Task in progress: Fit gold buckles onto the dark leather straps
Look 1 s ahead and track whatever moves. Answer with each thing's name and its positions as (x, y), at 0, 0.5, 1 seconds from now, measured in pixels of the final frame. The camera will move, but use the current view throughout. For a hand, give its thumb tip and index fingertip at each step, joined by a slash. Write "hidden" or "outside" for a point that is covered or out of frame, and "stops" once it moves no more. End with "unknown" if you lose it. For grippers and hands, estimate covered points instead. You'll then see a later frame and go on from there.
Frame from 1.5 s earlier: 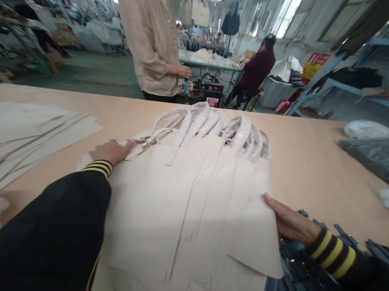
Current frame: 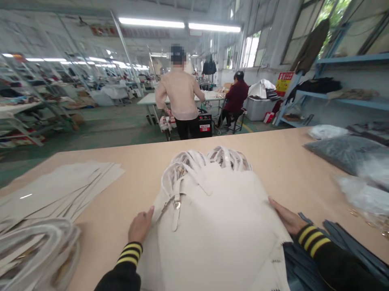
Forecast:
stack of cream bag panels with handles: (216, 222) (217, 240) (230, 246)
left hand: (158, 206)/(153, 217) (171, 236)/(170, 239) (173, 280)/(167, 275)

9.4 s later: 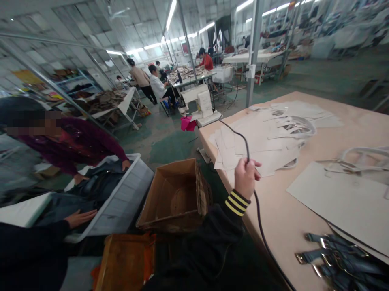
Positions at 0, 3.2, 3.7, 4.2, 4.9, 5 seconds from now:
dark corded heat gun: hidden hidden outside (369, 156) (332, 155) (331, 155)
cream bag panel with handle: hidden (374, 191) (339, 204) (320, 193) (315, 199) (315, 199)
left hand: (251, 163)/(254, 164) (331, 219)/(331, 216) (299, 235)/(304, 239) (270, 205)/(271, 198) (275, 222)/(280, 215) (274, 222)/(280, 215)

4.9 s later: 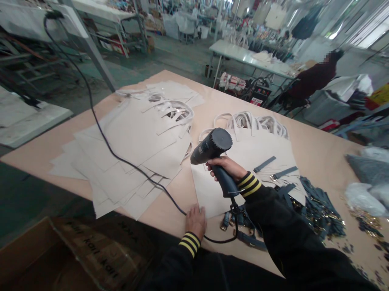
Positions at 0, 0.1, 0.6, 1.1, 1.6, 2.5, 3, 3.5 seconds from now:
dark corded heat gun: (214, 147) (213, 147) (252, 144) (230, 146) (251, 139) (266, 156) (241, 225) (237, 228)
cream bag panel with handle: (216, 190) (216, 190) (216, 190) (216, 190) (216, 190) (216, 190) (216, 190) (210, 183)
left hand: (203, 220)/(204, 208) (203, 220)/(204, 209) (205, 230)/(206, 228) (206, 242)/(207, 244) (208, 243)/(209, 240) (197, 242)/(196, 240) (169, 210)/(170, 209) (188, 185)/(185, 180)
right hand: (209, 162)/(209, 165) (209, 162)/(208, 165) (246, 158)/(246, 161) (225, 158)/(227, 161) (244, 153)/(245, 157) (258, 169)/(259, 172) (242, 264)/(234, 254) (234, 262)/(228, 254)

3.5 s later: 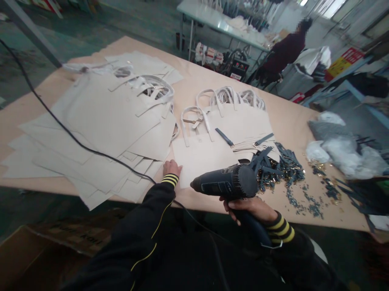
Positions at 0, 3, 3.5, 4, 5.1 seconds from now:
dark corded heat gun: (230, 183) hidden hidden (277, 136) (224, 129)
cream bag panel with handle: (201, 156) (101, 132) stops
cream bag panel with handle: hidden (234, 124) (223, 125) (213, 168) (209, 166)
left hand: (179, 164)/(175, 161) (240, 132)/(237, 128) (204, 133)/(201, 131) (186, 172)/(184, 166) (187, 183)/(188, 176)

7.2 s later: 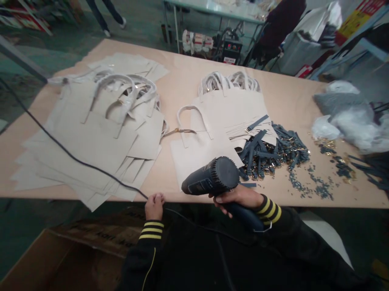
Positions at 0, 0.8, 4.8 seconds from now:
dark corded heat gun: (214, 178) (256, 143) (272, 148)
cream bag panel with handle: (201, 158) (202, 160) (69, 94)
left hand: (160, 191)/(162, 192) (206, 118)/(205, 117) (191, 182)/(195, 181)
right hand: (219, 199)/(215, 198) (242, 154)/(235, 155) (255, 165)/(239, 160)

